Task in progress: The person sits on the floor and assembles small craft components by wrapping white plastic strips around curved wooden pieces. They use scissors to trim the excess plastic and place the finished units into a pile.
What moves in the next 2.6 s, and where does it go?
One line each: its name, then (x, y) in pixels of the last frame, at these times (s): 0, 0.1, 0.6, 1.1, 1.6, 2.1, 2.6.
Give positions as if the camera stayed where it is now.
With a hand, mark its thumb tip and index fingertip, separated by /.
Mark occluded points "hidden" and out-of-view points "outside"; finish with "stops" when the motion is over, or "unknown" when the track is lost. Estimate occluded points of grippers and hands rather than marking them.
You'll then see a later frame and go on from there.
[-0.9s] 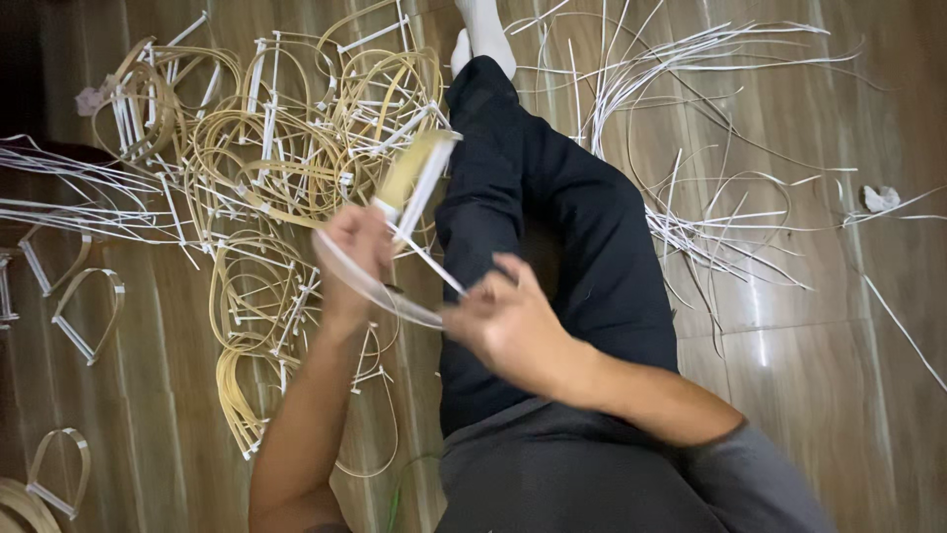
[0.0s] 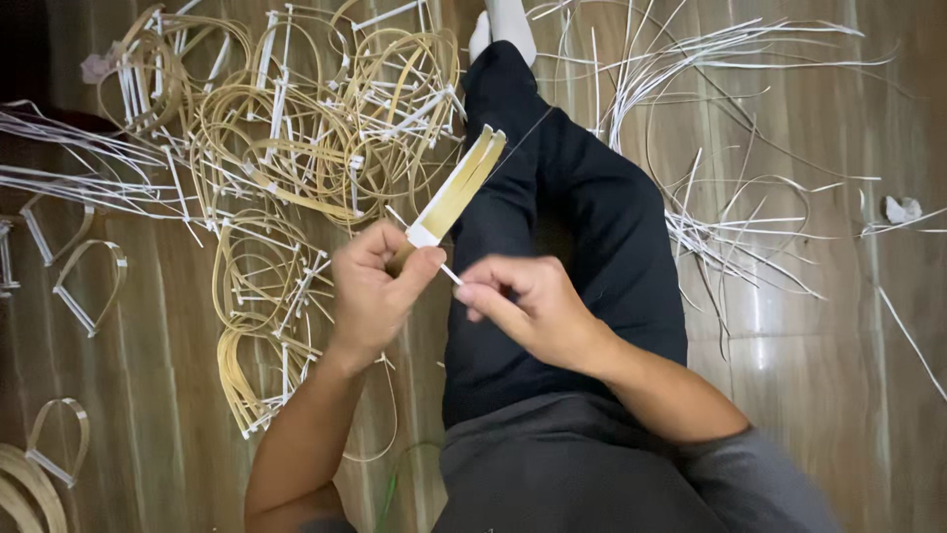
curved wooden loop with white crossbars: (456, 192) (463, 204) (515, 246) (518, 277) (489, 249) stops
long white plastic strip: (453, 277) (565, 373) (513, 304) (466, 240) (457, 195) (453, 221) (491, 163)
left hand: (435, 247)/(414, 265) (440, 261)/(427, 271) (444, 266)/(455, 289) (490, 295)/(493, 310) (435, 258)/(442, 277) (441, 253)/(448, 276) (478, 262)/(471, 243)
right hand: (469, 290)/(466, 290) (472, 277)/(468, 283) (433, 233)/(429, 214) (513, 316)/(516, 249) (498, 290)/(488, 288) (495, 290)/(495, 291) (488, 266)/(480, 271)

